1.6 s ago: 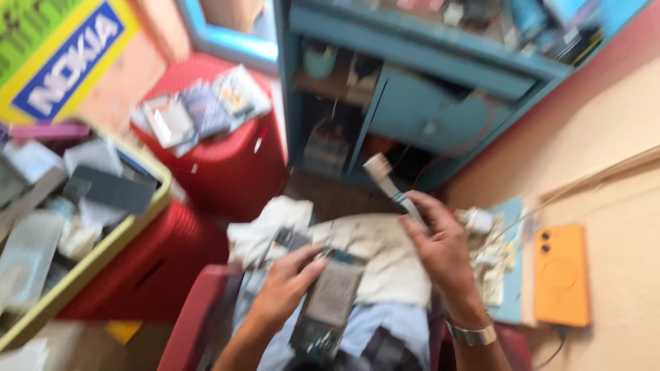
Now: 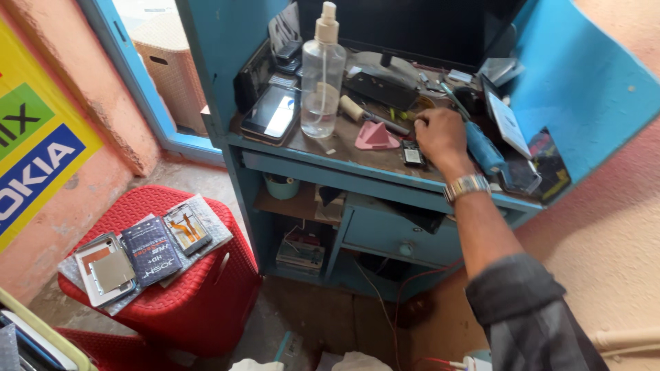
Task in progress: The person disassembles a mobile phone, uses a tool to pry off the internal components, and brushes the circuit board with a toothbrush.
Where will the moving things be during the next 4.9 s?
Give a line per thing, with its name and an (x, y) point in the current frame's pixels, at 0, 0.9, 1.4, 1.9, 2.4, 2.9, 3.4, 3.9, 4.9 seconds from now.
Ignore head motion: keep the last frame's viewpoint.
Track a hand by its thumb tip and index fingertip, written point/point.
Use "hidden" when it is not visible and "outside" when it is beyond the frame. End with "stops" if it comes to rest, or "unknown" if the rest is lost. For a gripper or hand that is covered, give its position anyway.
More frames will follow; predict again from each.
metal tweezers: hidden hidden hidden (512, 81) outside outside outside outside outside
right hand: (416, 121)/(414, 119) (454, 125)/(449, 120) (447, 113)/(456, 111) (515, 75)/(502, 79) outside outside outside outside outside

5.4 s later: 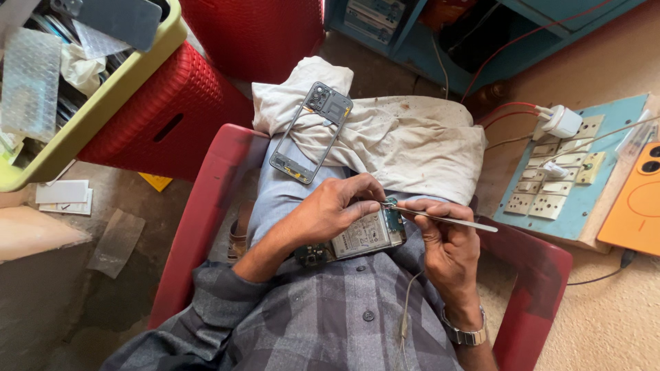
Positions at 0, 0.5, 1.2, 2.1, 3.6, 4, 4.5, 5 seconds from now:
metal tweezers: (443, 218) (446, 215) (452, 214) (448, 212) (443, 215) (463, 213) (448, 207) (445, 216)
left hand: (378, 207)/(380, 198) (377, 205)/(380, 195) (369, 196)/(379, 191) (371, 201)/(381, 192) (372, 203)/(385, 197) (370, 212)/(382, 202) (383, 218)/(376, 207) (381, 213)/(378, 205)
right hand: (419, 219)/(430, 209) (423, 216)/(434, 205) (429, 215)/(440, 204) (428, 212)/(439, 202) (418, 213)/(431, 205) (441, 212)/(449, 203) (435, 209)/(434, 200) (423, 217)/(434, 208)

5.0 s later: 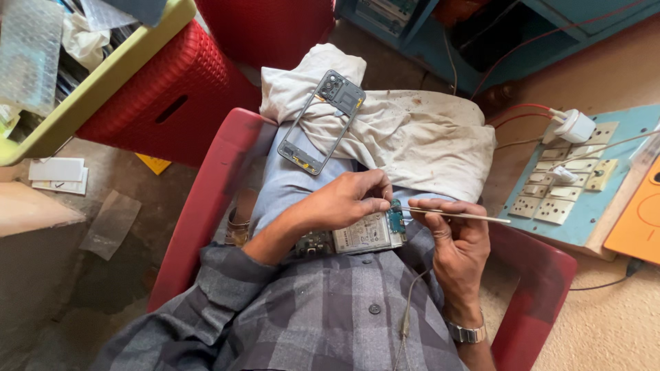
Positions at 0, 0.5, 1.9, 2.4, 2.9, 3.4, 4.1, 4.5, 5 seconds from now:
opened smartphone with exposed battery: (354, 234) (356, 233) (355, 236) (356, 236) (356, 237) (356, 239) (360, 246) stops
metal tweezers: (454, 214) (452, 223) (446, 213) (447, 212) (445, 218) (416, 200) (419, 200) (420, 201) (424, 203)
right hand: (431, 215)/(443, 206) (424, 222)/(439, 213) (419, 216)/(427, 206) (420, 214)/(428, 205) (443, 198)/(440, 193) (401, 210)/(399, 209) stops

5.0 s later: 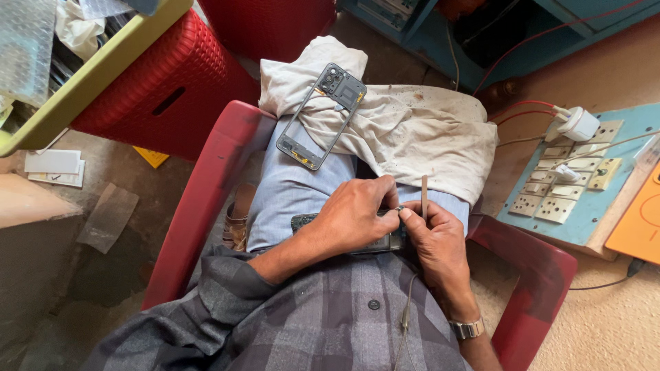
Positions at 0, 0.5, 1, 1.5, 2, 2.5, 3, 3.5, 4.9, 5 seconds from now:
opened smartphone with exposed battery: (359, 247) (360, 247) (359, 247) (360, 248) (361, 250) (306, 227) (362, 246) stops

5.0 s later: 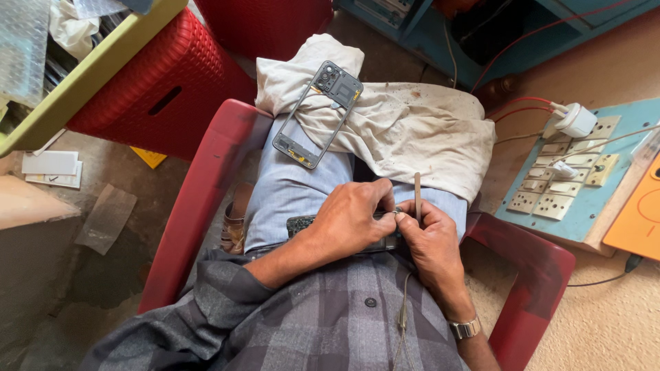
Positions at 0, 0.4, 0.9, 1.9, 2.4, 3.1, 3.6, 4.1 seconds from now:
opened smartphone with exposed battery: (361, 248) (366, 248) (355, 244) (352, 240) (354, 244) (361, 219) stops
metal tweezers: (418, 200) (416, 200) (415, 201) (413, 201) (411, 201) (414, 174) (411, 178) (408, 168)
left hand: (394, 216)/(385, 206) (393, 218)/(385, 207) (390, 213)/(382, 204) (382, 212)/(378, 202) (385, 216)/(381, 205) (381, 183)/(383, 174) (378, 187)/(387, 171) (380, 189)/(386, 172)
right hand: (397, 215)/(395, 211) (397, 215)/(394, 213) (396, 216)/(391, 212) (393, 217)/(388, 211) (391, 217)/(390, 214) (398, 182)/(393, 163) (394, 183)/(393, 170) (386, 183)/(395, 171)

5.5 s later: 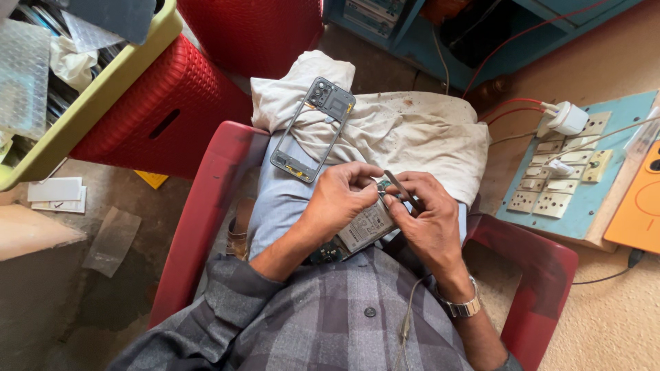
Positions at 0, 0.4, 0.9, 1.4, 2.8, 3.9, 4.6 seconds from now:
metal tweezers: (403, 192) (402, 196) (401, 196) (418, 181) (412, 178) stops

